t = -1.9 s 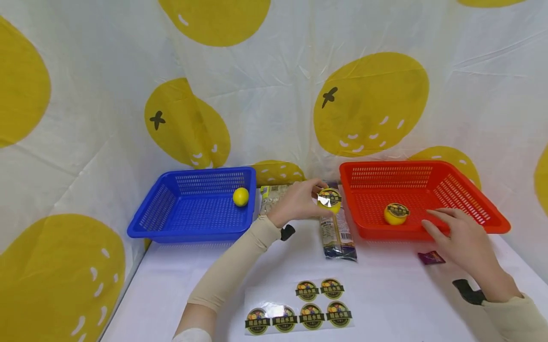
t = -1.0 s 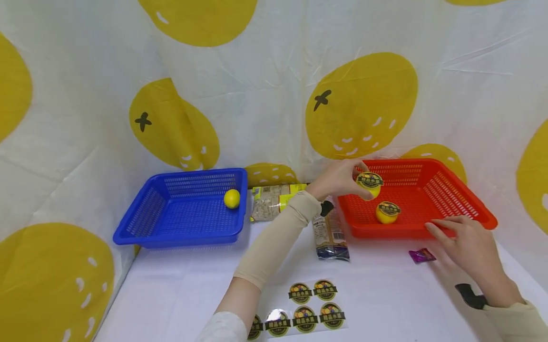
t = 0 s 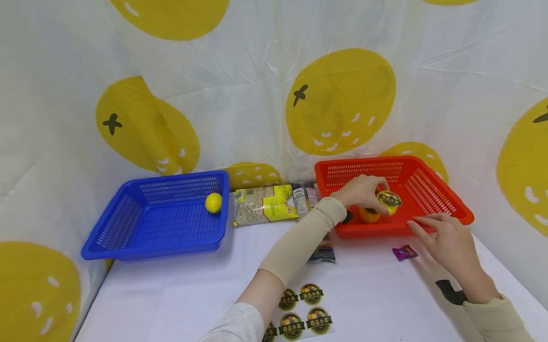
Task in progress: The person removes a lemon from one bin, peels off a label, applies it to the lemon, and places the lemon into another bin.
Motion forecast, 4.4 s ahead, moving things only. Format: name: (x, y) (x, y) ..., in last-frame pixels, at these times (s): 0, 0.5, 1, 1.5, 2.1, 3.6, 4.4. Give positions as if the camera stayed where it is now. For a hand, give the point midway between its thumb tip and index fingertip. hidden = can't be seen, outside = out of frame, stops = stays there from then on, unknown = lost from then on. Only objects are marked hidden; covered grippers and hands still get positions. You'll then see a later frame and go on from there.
yellow lemon with label: (387, 202) (386, 213) (367, 221) stops
left hand: (397, 204) (394, 213) (394, 217) (396, 215) (398, 211) (297, 207) (205, 218)
right hand: (419, 224) (419, 224) (419, 225) (420, 225) (420, 224) (396, 214) (278, 218)

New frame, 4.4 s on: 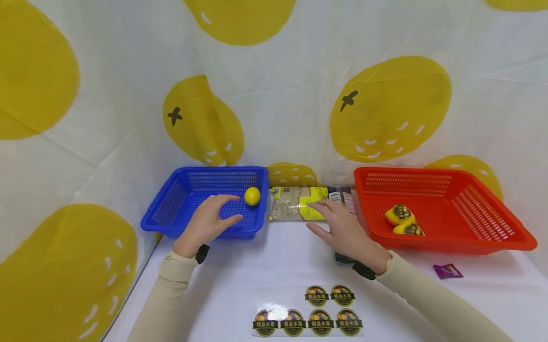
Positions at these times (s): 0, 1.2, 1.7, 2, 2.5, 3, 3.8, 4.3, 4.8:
yellow lemon: (253, 196) (253, 196) (253, 195) (253, 196) (254, 196) (254, 197) (250, 188) (249, 201) (266, 220)
left hand: (245, 210) (245, 194) (256, 192) (259, 194) (261, 196) (261, 197) (259, 190) (258, 203) (275, 223)
right hand: (314, 217) (262, 220) (261, 220) (262, 221) (261, 221) (262, 221) (263, 221) (267, 224) (289, 228)

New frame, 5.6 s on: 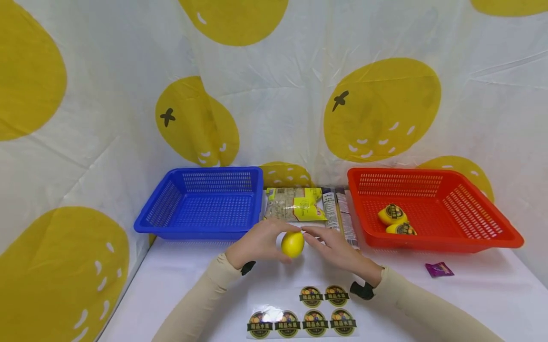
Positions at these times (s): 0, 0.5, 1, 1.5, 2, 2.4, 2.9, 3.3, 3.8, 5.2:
left hand: (302, 247) (306, 252) (305, 255) (301, 255) (302, 254) (300, 253) (300, 252) (290, 257) (306, 292) (314, 300)
right hand: (306, 234) (307, 245) (308, 246) (310, 251) (309, 250) (307, 252) (309, 251) (322, 260) (327, 294) (327, 302)

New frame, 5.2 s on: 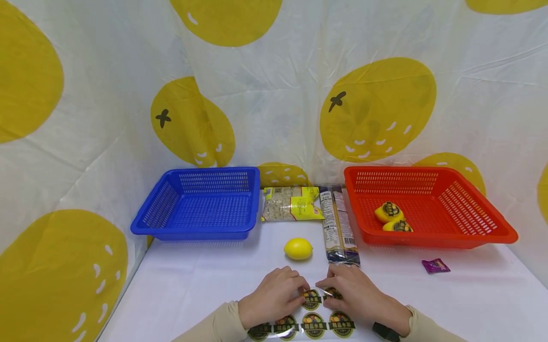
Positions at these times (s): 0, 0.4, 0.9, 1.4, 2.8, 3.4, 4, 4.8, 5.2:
round black and gold sticker: (311, 299) (311, 300) (311, 299) (307, 290) (290, 267) (288, 265) (285, 262) (280, 259) (280, 259)
left hand: (312, 299) (313, 299) (313, 298) (308, 289) (292, 265) (288, 263) (285, 261) (280, 258) (280, 258)
right hand: (325, 300) (325, 300) (325, 300) (324, 301) (311, 250) (305, 245) (301, 249) (294, 251) (296, 248)

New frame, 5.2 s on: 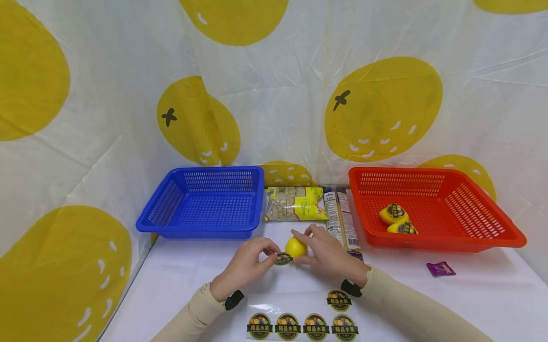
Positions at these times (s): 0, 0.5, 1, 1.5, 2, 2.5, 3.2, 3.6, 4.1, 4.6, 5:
round black and gold sticker: (283, 258) (282, 258) (281, 256) (292, 246) (295, 247) stops
left hand: (283, 258) (282, 257) (282, 255) (293, 244) (298, 243) (300, 245) stops

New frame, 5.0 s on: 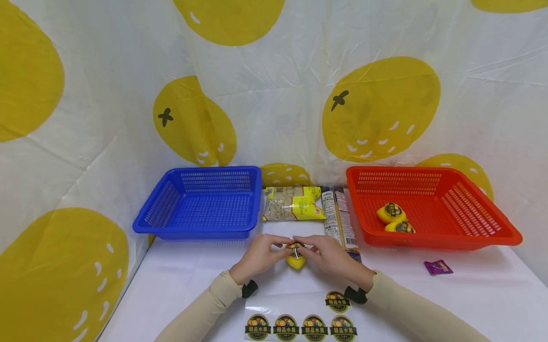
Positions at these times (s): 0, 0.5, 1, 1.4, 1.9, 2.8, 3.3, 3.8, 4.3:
left hand: (299, 248) (299, 248) (299, 249) (300, 250) (300, 251) (300, 250) (303, 257) stops
right hand: (301, 246) (301, 249) (302, 251) (302, 251) (301, 252) (302, 253) (304, 254) (318, 252) (356, 240)

